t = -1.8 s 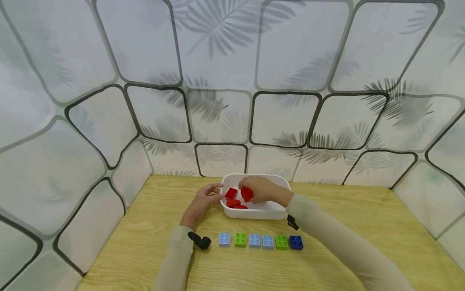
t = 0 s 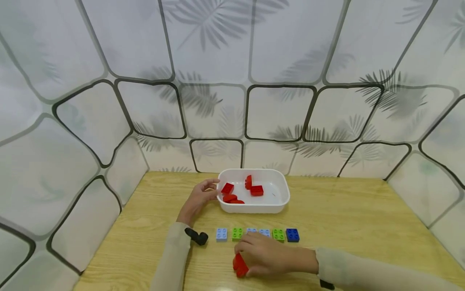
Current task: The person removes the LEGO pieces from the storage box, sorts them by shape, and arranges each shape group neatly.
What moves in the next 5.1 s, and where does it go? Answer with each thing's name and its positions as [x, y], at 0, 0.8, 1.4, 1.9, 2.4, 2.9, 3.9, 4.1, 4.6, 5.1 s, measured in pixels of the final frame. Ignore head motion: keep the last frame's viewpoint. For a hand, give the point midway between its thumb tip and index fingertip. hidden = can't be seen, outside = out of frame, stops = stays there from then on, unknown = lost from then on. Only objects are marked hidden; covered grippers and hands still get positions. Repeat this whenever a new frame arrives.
red rectangular LEGO brick: [240, 265] [250, 264] [251, 264] [248, 263] [229, 262] [221, 257] stops
right hand: [238, 262] [248, 260] [250, 263] [246, 264] [227, 262] [221, 256] [223, 237] [235, 212] [257, 191] [256, 190]

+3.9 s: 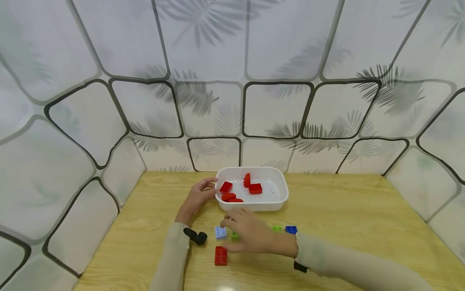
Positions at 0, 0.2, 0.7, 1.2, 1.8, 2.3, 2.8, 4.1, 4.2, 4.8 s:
red rectangular LEGO brick: [255, 188] [255, 188] [255, 188] [256, 191] [257, 192] [258, 192] [258, 193] [252, 210] [251, 217] [248, 248]
right hand: [222, 236] [233, 211] [256, 190] [255, 188] [254, 190] [256, 191] [256, 192] [253, 212] [252, 218] [247, 248]

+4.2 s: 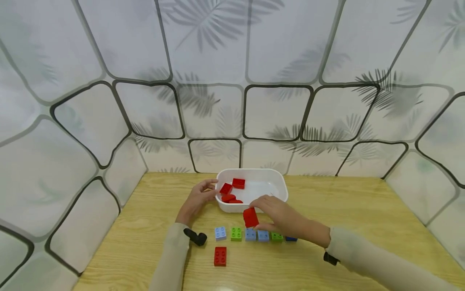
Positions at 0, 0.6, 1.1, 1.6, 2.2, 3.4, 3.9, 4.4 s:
red rectangular LEGO brick: [251, 217] [247, 248] [244, 254] [246, 255] [247, 256] [236, 255] stops
right hand: [252, 218] [247, 248] [242, 253] [244, 253] [245, 255] [234, 254] [233, 234] [241, 195]

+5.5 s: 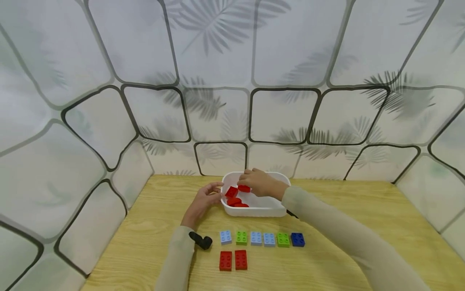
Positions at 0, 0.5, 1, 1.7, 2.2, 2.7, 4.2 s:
red rectangular LEGO brick: [244, 188] [244, 189] [244, 189] [250, 190] [253, 191] [255, 193] [258, 221]
right hand: [245, 188] [243, 188] [244, 188] [251, 190] [253, 191] [254, 191] [258, 222]

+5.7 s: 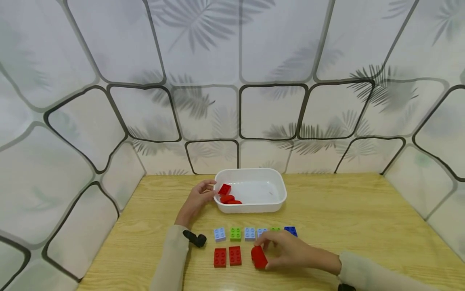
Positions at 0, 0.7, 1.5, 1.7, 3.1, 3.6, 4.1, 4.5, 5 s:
red rectangular LEGO brick: [259, 257] [255, 258] [250, 254] stops
right hand: [259, 255] [256, 258] [251, 254] [251, 254] [236, 194] [227, 184] [223, 186] [221, 189] [223, 191]

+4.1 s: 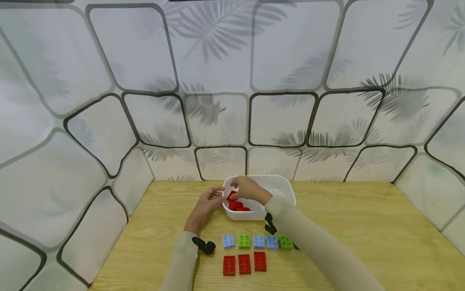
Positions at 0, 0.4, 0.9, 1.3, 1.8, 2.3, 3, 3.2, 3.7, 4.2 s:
red rectangular LEGO brick: [232, 196] [230, 195] [232, 195] [240, 193] hidden hidden [254, 195] [256, 197] [263, 199] [268, 218]
right hand: [231, 192] [229, 194] [231, 197] [241, 196] [241, 195] [247, 194] [255, 195] [258, 199] [263, 201] [268, 220]

